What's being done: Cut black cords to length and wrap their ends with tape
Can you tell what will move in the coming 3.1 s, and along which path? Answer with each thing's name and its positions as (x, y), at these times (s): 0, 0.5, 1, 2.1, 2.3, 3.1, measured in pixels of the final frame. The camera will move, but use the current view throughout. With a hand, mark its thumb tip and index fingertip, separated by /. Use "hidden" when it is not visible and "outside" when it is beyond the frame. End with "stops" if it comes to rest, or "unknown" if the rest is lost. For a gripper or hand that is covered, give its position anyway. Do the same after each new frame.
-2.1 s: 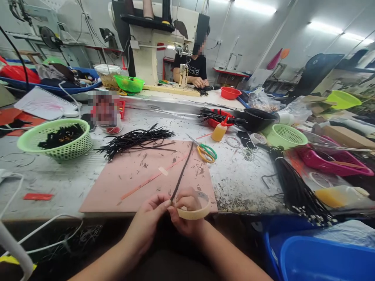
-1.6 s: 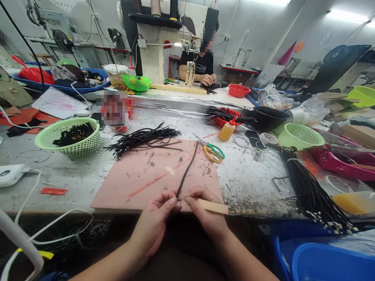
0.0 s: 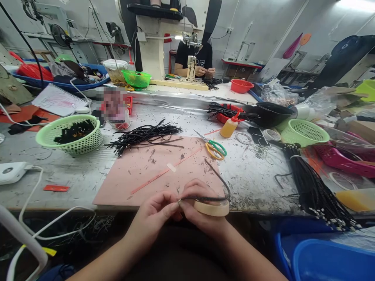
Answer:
black cord: (221, 195) (216, 205) (219, 198) (158, 158) (151, 153) (113, 183)
roll of masking tape: (212, 206) (210, 201) (220, 202) (237, 172) stops
scissors with green and yellow handles: (212, 147) (212, 147) (212, 147) (204, 148) (186, 176) (146, 171)
left hand: (181, 204)/(178, 208) (183, 208)/(183, 214) (188, 204)/(183, 215) (158, 186)/(160, 193) (150, 177)/(151, 184) (127, 155)/(128, 159)
right hand: (181, 202)/(179, 202) (183, 203)/(181, 205) (188, 205)/(184, 204) (208, 154)/(208, 140) (191, 186)/(184, 174) (148, 181)/(148, 180)

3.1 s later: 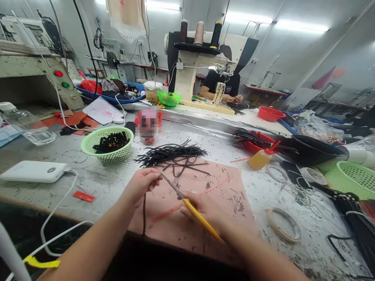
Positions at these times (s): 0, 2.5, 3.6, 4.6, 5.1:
black cord: (145, 205) (190, 200) (201, 198) (248, 208) (236, 203)
roll of masking tape: (283, 225) hidden hidden (274, 242) (254, 243)
scissors with green and yellow handles: (189, 205) (237, 171) (242, 177) (259, 186) (259, 186)
left hand: (161, 175)/(162, 179) (153, 229)/(152, 228) (169, 222)/(165, 224) (237, 238)/(234, 245) (223, 231)/(220, 232)
right hand: (180, 210)/(178, 206) (232, 175)/(232, 165) (242, 179)/(241, 169) (247, 228)/(251, 231) (249, 228)/(225, 204)

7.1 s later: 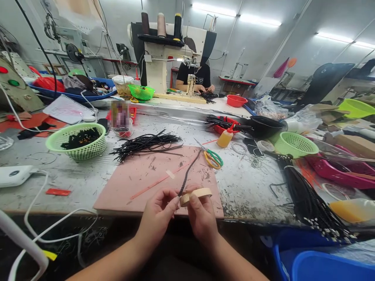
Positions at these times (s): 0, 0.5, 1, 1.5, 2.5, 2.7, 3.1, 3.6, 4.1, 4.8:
black cord: (188, 170) (181, 170) (189, 174) (192, 171) (191, 173) (184, 172) (191, 172) (212, 189) (215, 194) (207, 201)
roll of masking tape: (196, 196) (199, 200) (208, 207) (203, 203) (202, 202) (205, 203) stops
left hand: (180, 197)/(178, 200) (182, 203)/(181, 205) (178, 204)/(171, 206) (180, 198)/(176, 201) (180, 200)/(177, 203) (179, 203)/(179, 203) (181, 199)/(177, 203) (184, 206)/(180, 209) (186, 212)/(184, 220) (183, 207)/(181, 213)
right hand: (193, 195)/(190, 192) (185, 199)/(185, 194) (183, 204)/(182, 203) (181, 198)/(184, 198) (181, 199)/(185, 201) (180, 199)/(185, 200) (182, 201)/(182, 199) (183, 204)/(184, 208) (185, 210)/(181, 213) (183, 205)/(181, 206)

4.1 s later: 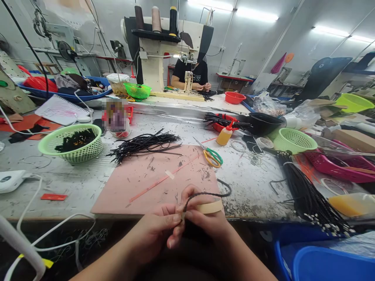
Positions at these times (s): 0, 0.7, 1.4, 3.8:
black cord: (216, 195) (208, 203) (187, 176) (165, 180)
roll of masking tape: (207, 208) (207, 207) (252, 186) hidden
left hand: (187, 215)/(184, 223) (184, 210)/(182, 216) (170, 201)/(165, 209) (129, 207)/(125, 217)
right hand: (185, 213)/(181, 216) (183, 208)/(181, 208) (234, 187)/(231, 185) (203, 155)/(201, 153)

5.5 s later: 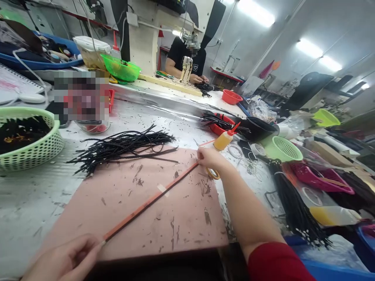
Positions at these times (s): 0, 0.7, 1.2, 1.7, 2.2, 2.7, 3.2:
black cord: (154, 200) (151, 200) (162, 208) (159, 201) (160, 205) (156, 201) (143, 197)
scissors with green and yellow handles: (209, 165) (206, 166) (214, 166) outside outside outside (180, 192)
right hand: (203, 161)/(199, 159) (202, 159)/(199, 157) (214, 176)/(216, 160) outside outside outside (184, 194)/(172, 181)

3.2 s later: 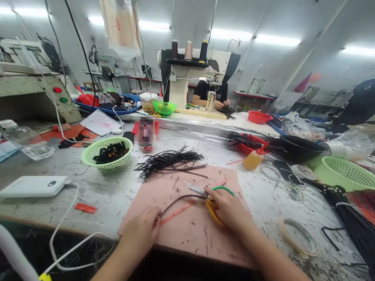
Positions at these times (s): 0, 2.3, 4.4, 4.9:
black cord: (183, 197) (187, 207) hidden hidden
scissors with green and yellow handles: (212, 200) (231, 174) (248, 170) (248, 170)
right hand: (216, 202)/(204, 189) (229, 177)/(227, 168) unknown

